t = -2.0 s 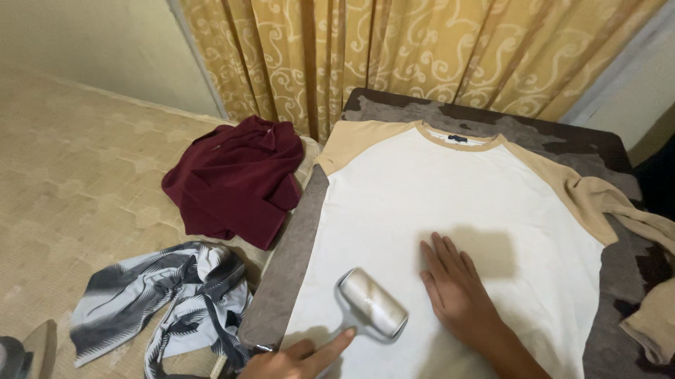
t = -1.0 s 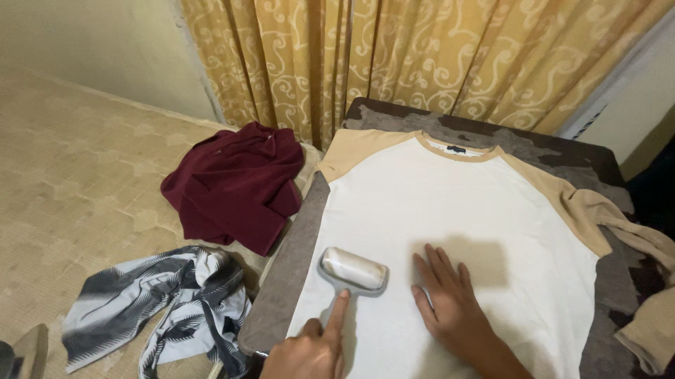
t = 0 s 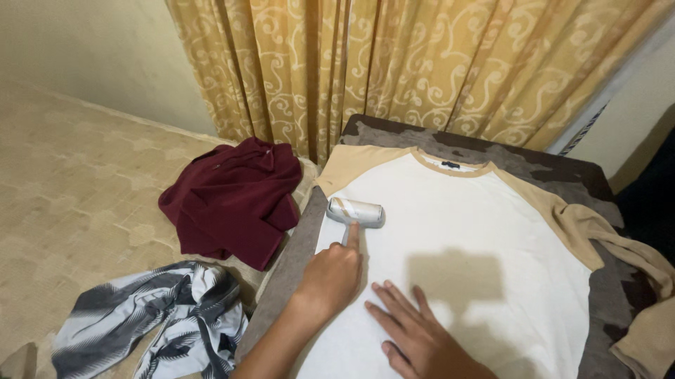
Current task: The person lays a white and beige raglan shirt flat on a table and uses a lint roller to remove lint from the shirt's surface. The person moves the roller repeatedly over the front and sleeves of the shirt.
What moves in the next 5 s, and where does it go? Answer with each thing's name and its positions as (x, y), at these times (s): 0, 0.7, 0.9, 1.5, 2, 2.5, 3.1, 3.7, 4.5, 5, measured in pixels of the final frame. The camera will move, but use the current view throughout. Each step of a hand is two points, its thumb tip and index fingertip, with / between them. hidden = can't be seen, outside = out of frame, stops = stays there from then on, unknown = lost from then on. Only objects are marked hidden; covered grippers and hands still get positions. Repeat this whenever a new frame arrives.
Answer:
grey lint roller: (355, 214) (359, 218) (360, 216) (371, 192) (352, 213) (352, 206) (353, 199) (354, 204) (345, 234) (335, 262)
left hand: (351, 268)/(346, 220) (357, 268)/(352, 226) (362, 264)/(352, 225) (353, 230)/(362, 197) (330, 262)/(342, 220) (329, 255)/(340, 214) (333, 249)/(343, 210) (339, 255)/(345, 215) (326, 295)/(334, 248) (313, 336)/(320, 283)
right hand: (387, 347)/(372, 305) (319, 360)/(305, 340) (317, 371)/(302, 352) (311, 378)/(291, 350) (309, 378)/(288, 348) (310, 372)/(288, 349) (309, 375)/(289, 348) outside/(290, 351) outside/(286, 368) outside/(289, 375)

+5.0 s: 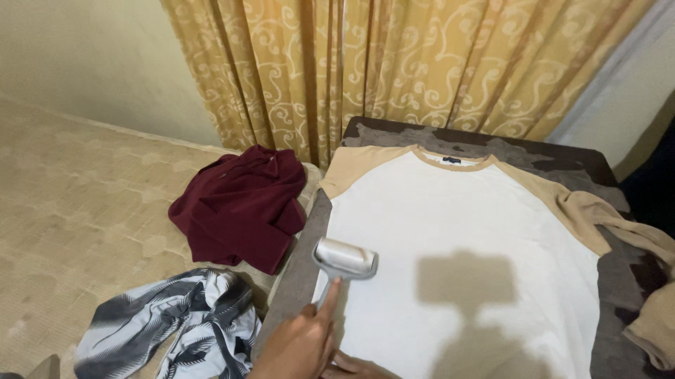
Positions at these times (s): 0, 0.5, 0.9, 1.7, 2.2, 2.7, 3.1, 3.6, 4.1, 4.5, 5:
grey lint roller: (345, 259) (334, 295) (393, 256) (380, 309) (406, 257) (425, 203) (433, 178) (425, 196) (435, 171) (440, 162) (440, 187)
left hand: (328, 331)/(332, 279) (308, 358)/(315, 313) (373, 317)/(376, 272) (351, 365)/(365, 338) (391, 314)/(394, 268) (414, 243)/(414, 208) (426, 214)/(424, 183) (415, 230)/(415, 201) (423, 202)/(426, 176) (429, 197)/(430, 168) (434, 208)/(433, 196)
right hand: outside/(306, 372) outside (391, 378)/(390, 368) (453, 307)/(457, 275) (448, 274)/(461, 240) (447, 274)/(462, 238) (446, 274)/(461, 239) (465, 232)/(479, 203) (463, 229)/(481, 200) stops

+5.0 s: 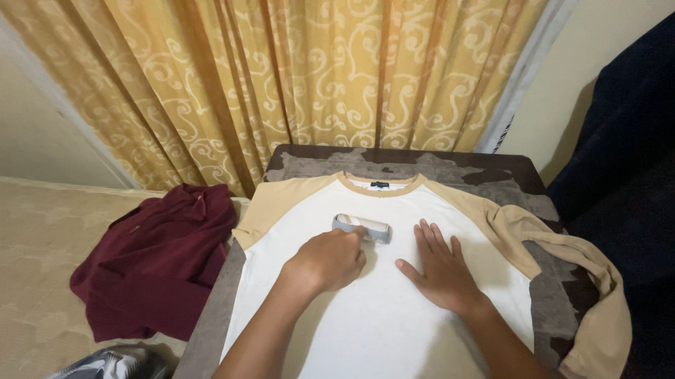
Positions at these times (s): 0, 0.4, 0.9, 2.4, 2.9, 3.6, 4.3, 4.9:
grey lint roller: (362, 227) (374, 196) (371, 224) (386, 202) (395, 207) (436, 225) (431, 188) (427, 195)
left hand: (355, 254)/(357, 237) (372, 234)/(367, 202) (371, 251)/(367, 240) (394, 241)/(382, 211) (398, 245)/(401, 209) (390, 243)/(382, 215) (396, 251)/(382, 218) (395, 253)/(378, 219)
right hand: (399, 263)/(420, 227) (399, 263)/(422, 227) (400, 263)/(425, 226) (399, 267)/(426, 228) (403, 249)/(412, 221) (442, 260)/(447, 241) (435, 224)/(440, 199) (427, 232)/(437, 208)

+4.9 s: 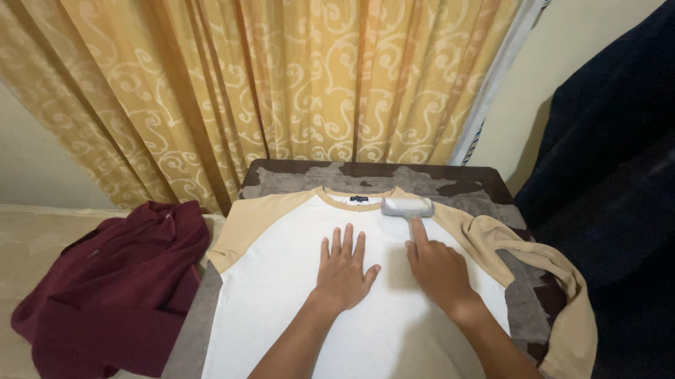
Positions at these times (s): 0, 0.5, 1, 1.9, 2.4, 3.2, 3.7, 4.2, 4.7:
grey lint roller: (407, 208) (407, 228) (388, 207) (391, 211) (411, 230) (399, 216) (395, 208) (399, 210) (409, 217)
right hand: (409, 245)/(417, 220) (434, 265)/(439, 239) (422, 241)/(419, 216) (432, 243)/(428, 218) (453, 268)/(451, 242) (428, 254)/(429, 229) (413, 247)/(418, 221) (424, 252)/(427, 225) (436, 257)/(438, 230)

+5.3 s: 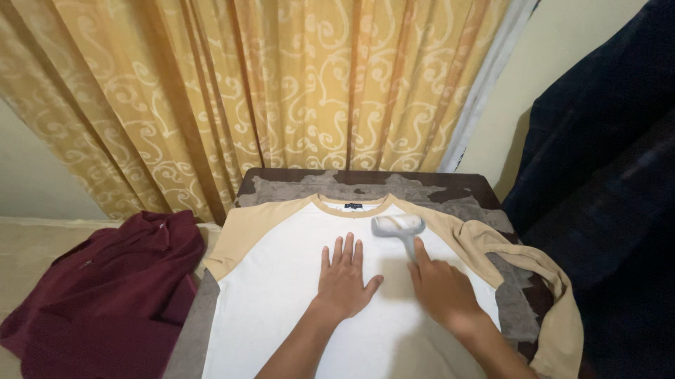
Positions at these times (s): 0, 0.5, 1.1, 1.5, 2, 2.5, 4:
grey lint roller: (398, 226) (406, 254) (397, 228) (391, 267) (374, 216) (381, 257) (354, 218)
left hand: (381, 278)/(356, 240) (385, 286)/(351, 242) (387, 294)/(349, 241) (384, 294)/(346, 241) (378, 291)/(340, 239) (369, 288)/(332, 237) unknown
right hand: (412, 267)/(419, 240) (416, 294)/(423, 269) (405, 267)/(415, 242) (408, 303)/(415, 276) (385, 254)/(393, 230) (395, 295)/(403, 270) (362, 253)/(370, 228)

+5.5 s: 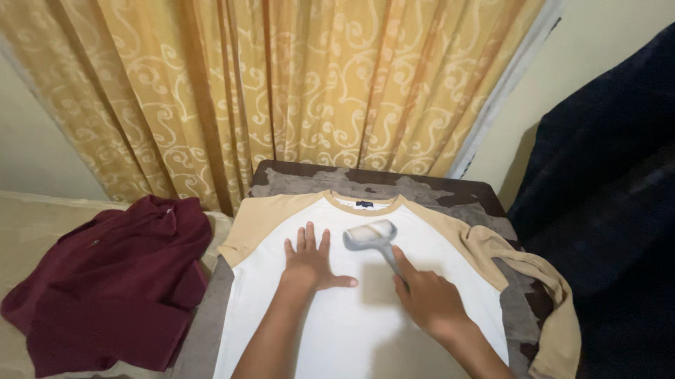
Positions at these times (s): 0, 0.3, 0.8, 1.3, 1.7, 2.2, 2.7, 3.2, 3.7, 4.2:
grey lint roller: (370, 236) (403, 280) (412, 281) (403, 255) (446, 314) (423, 248) (412, 228) (459, 287) (440, 252) (462, 283)
left hand: (355, 287)/(325, 229) (347, 259)/(326, 232) (369, 266)/(366, 243) (368, 267)/(359, 240) (373, 272)/(360, 242) (399, 283)/(380, 251) (405, 287)/(386, 252) (404, 287)/(386, 252) (421, 301)/(402, 265) (423, 304)/(404, 265)
right hand: (397, 281)/(398, 247) (441, 341)/(438, 294) (443, 344)/(444, 298) (431, 311)/(429, 272) outside/(482, 337) (438, 298)/(442, 263) (425, 274)/(431, 242) (492, 351)/(492, 306) (460, 301)/(464, 266) (491, 353)/(494, 306)

